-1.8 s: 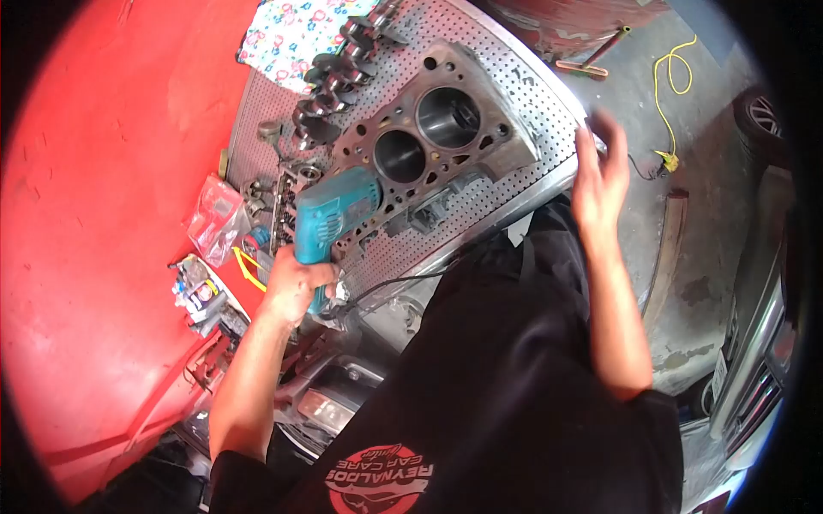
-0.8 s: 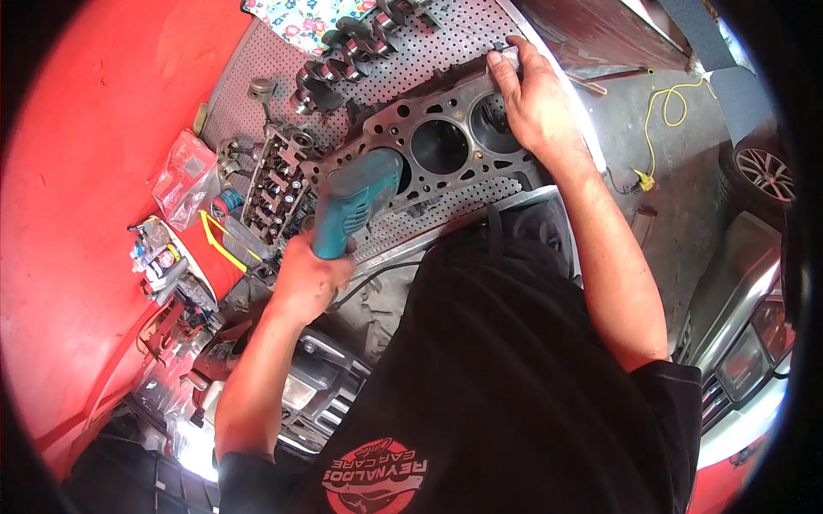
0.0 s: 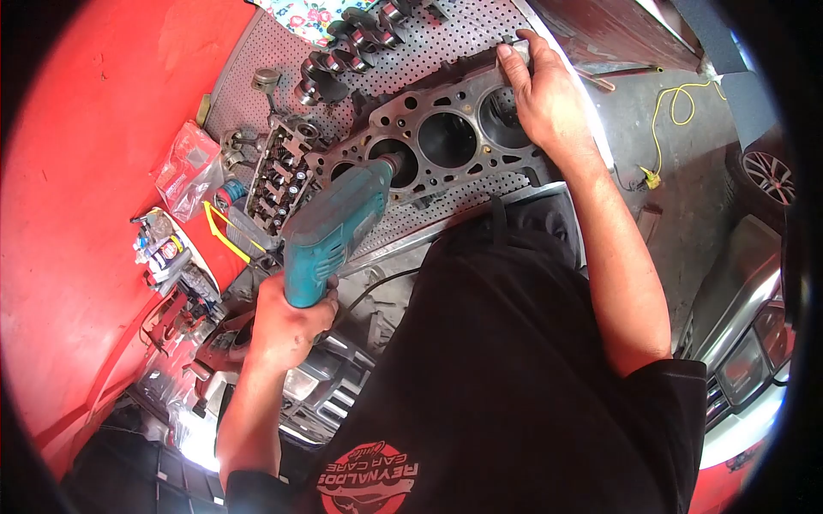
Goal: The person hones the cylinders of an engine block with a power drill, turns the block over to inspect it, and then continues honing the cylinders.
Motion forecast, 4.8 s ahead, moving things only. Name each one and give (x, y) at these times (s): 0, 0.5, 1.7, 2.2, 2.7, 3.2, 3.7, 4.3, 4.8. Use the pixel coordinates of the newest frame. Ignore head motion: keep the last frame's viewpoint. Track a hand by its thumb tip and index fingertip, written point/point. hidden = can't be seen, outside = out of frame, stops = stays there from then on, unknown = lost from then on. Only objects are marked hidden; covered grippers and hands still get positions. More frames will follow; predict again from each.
teal corded power drill with honing attachment: (329, 231) (318, 243) (315, 246) (315, 246) (317, 240) (328, 227) (336, 214) (347, 204) (356, 194)
left hand: (332, 301)/(333, 288) (322, 322)/(324, 307) (322, 325)/(323, 304) (321, 326)/(322, 305) (322, 321)/(325, 301) (332, 307)/(334, 292) (339, 288)/(341, 274) (350, 276)/(352, 263) (358, 263)/(360, 251)

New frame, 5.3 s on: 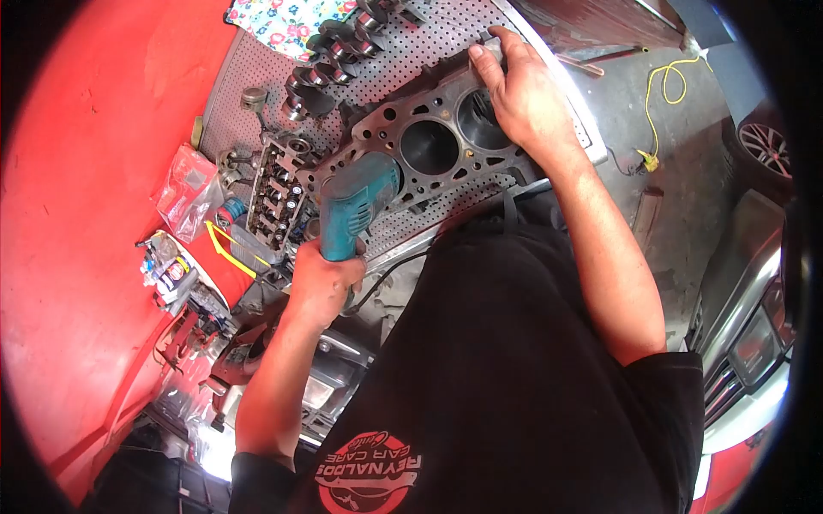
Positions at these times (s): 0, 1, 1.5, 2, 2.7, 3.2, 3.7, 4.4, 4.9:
teal corded power drill with honing attachment: (352, 200) (345, 222) (326, 251) (316, 263) (314, 264) (313, 267) (321, 253) (307, 270) (308, 265)
left hand: (361, 267)/(360, 254) (353, 289)/(354, 278) (339, 323)/(338, 312) (329, 339)/(330, 325) (327, 341)/(327, 324) (330, 342)/(328, 325) (334, 328)/(334, 317) (324, 344)/(324, 328) (325, 340)/(325, 323)

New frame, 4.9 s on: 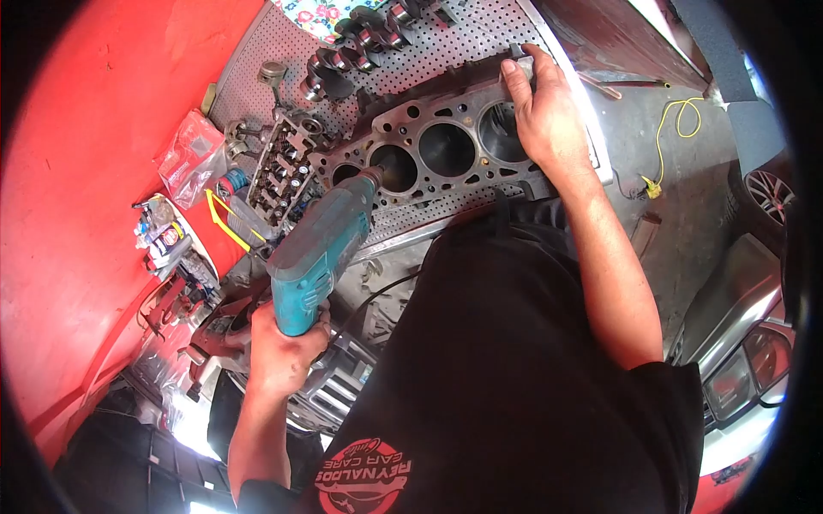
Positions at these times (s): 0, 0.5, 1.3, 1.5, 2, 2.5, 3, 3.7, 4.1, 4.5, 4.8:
teal corded power drill with honing attachment: (315, 249) (316, 248) (343, 218) (350, 209) (366, 191) (366, 190) (370, 182) (338, 224) (322, 240) stops
left hand: (324, 325)/(326, 308) (326, 324)/(326, 309) (349, 287)/(349, 275) (354, 277)/(355, 264) (366, 261)/(368, 248) (368, 254)/(370, 246) (363, 251)/(363, 229) (325, 287)/(312, 259) (294, 312)/(305, 292) (320, 318)/(296, 278) (330, 319)/(295, 272)
right hand: (506, 65)/(529, 47) (506, 65)/(530, 47) (506, 66)/(529, 48) (505, 66)/(529, 49) (507, 65)/(530, 46) (429, 125)/(446, 63) (312, 204)/(331, 190) (276, 282)/(289, 261) (280, 311)/(279, 266) stops

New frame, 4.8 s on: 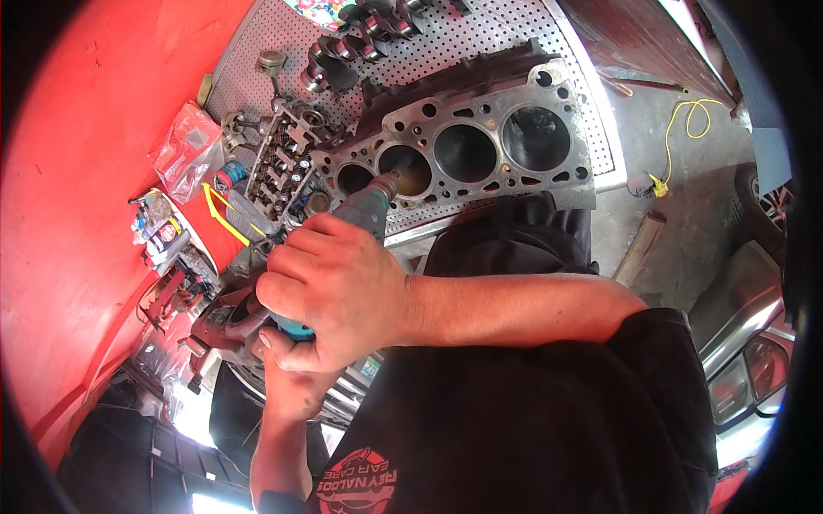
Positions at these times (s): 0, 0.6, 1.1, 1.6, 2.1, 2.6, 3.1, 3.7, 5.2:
teal corded power drill with honing attachment: (327, 260) (335, 242) (352, 226) (371, 201) (377, 189) (373, 200) (344, 246) (332, 263) (326, 258)
left hand: (340, 338)/(300, 286) (347, 323)/(331, 295) (357, 306)/(351, 289) (374, 280)/(369, 270) (377, 269)/(376, 268) (374, 279)/(371, 274) (357, 323)/(332, 296) (346, 337)/(316, 297) (340, 338)/(301, 289)
right hand: (291, 337)/(284, 293) (295, 319)/(293, 272) (311, 283)/(314, 248) (336, 240)/(337, 210) (344, 225)/(347, 193) (338, 238)/(342, 208) (307, 314)/(305, 274) (296, 338)/(292, 300) (293, 338)/(286, 291)

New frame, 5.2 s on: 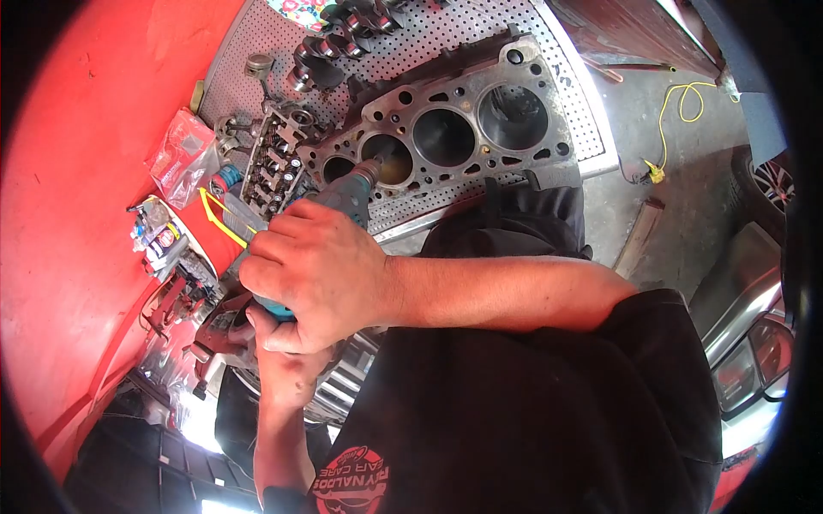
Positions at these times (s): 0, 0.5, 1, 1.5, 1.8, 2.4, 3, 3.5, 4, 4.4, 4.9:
teal corded power drill with honing attachment: (309, 245) (306, 248) (318, 233) (314, 240) (310, 244) (316, 248) (301, 249) (297, 249) (301, 245) (288, 250) (283, 248)
left hand: (326, 327)/(287, 279) (324, 328)/(284, 279) (329, 321)/(294, 273) (330, 319)/(295, 274) (329, 323)/(289, 280) (327, 328)/(302, 296) (306, 326)/(282, 282) (300, 327)/(297, 298) (301, 325)/(298, 296) (296, 327)/(290, 298) (291, 328)/(283, 301)
right hand: (277, 324)/(266, 277) (277, 329)/(266, 281) (286, 312)/(274, 263) (280, 315)/(276, 272) (276, 320)/(271, 276) (289, 330)/(282, 288) (261, 296)/(262, 271) (251, 294)/(259, 265) (254, 293)/(263, 262) (248, 306)/(254, 272) (241, 301)/(247, 265)

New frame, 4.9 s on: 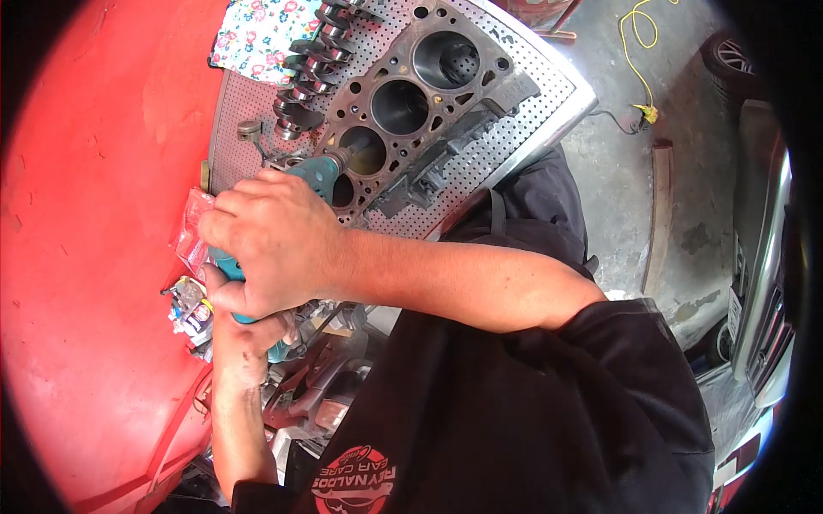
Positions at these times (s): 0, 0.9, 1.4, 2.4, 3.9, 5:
teal corded power drill with honing attachment: (262, 224) (288, 197) (294, 189) (321, 172) (306, 190) (284, 203)
left hand: (286, 316)/(277, 289) (302, 291)/(274, 242) (307, 279)/(303, 251) (335, 248)/(336, 218) (320, 280)/(298, 229) (302, 295)/(272, 245)
right hand: (224, 278)/(225, 236) (247, 240)/(247, 208) (254, 227)/(258, 200) (276, 193)/(284, 179) (263, 222)/(269, 196) (237, 255)/(236, 214)

